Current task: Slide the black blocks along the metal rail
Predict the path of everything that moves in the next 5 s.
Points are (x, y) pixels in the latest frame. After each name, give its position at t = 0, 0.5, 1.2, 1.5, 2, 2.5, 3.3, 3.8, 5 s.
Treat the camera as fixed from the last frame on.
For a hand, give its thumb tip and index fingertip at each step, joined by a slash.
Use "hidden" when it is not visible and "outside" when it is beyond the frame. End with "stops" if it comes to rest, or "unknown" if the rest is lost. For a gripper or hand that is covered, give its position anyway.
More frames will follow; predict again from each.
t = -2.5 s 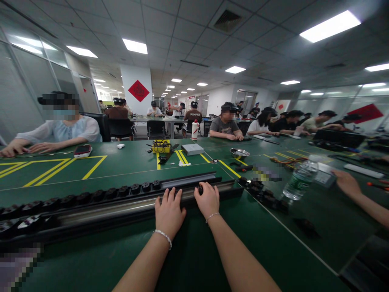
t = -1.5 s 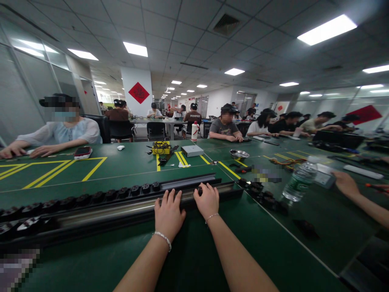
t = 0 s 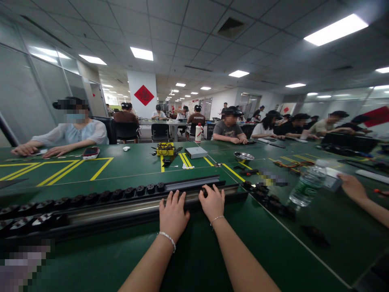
left hand: (186, 210)/(185, 193) (186, 211)/(185, 193) (186, 211)/(185, 193) (186, 211)/(184, 193) (194, 211)/(190, 192) (197, 209)/(192, 190) stops

